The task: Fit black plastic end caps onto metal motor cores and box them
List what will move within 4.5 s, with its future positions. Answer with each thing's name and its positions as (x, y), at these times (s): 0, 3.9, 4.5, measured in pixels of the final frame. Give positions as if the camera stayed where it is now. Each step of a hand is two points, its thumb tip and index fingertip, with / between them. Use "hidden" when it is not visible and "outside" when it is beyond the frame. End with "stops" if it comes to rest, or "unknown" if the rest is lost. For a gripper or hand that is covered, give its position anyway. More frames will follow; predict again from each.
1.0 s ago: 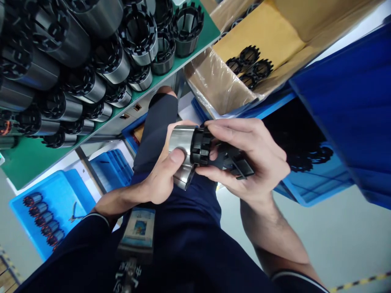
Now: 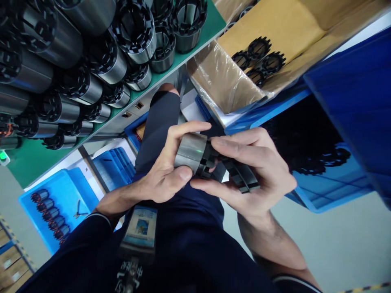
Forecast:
silver metal motor core: (191, 153) hidden (209, 143)
right hand: (184, 179)/(210, 139) (275, 121)/(274, 128) (241, 173)/(298, 138)

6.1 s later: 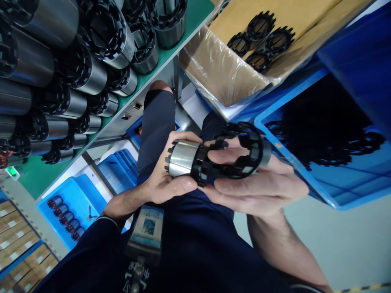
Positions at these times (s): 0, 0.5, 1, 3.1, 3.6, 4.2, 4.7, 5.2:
silver metal motor core: hidden (184, 161) (183, 162) (168, 173) (184, 203) hidden hidden hidden
silver metal motor core: hidden hidden hidden (159, 140) (184, 173) outside (222, 15) hidden
black plastic end cap: (202, 165) (201, 169) (197, 167) (180, 174) hidden hidden hidden hidden
black plastic end cap: (239, 151) (237, 174) (230, 149) (177, 138) (196, 193) outside (228, 6) hidden
right hand: (202, 191)/(210, 189) (200, 191)/(201, 193) (195, 181)/(199, 175) (177, 191)/(181, 163) (192, 262)/(177, 157) (290, 136)/(280, 125) (287, 137)/(276, 133) (256, 143)/(247, 148)

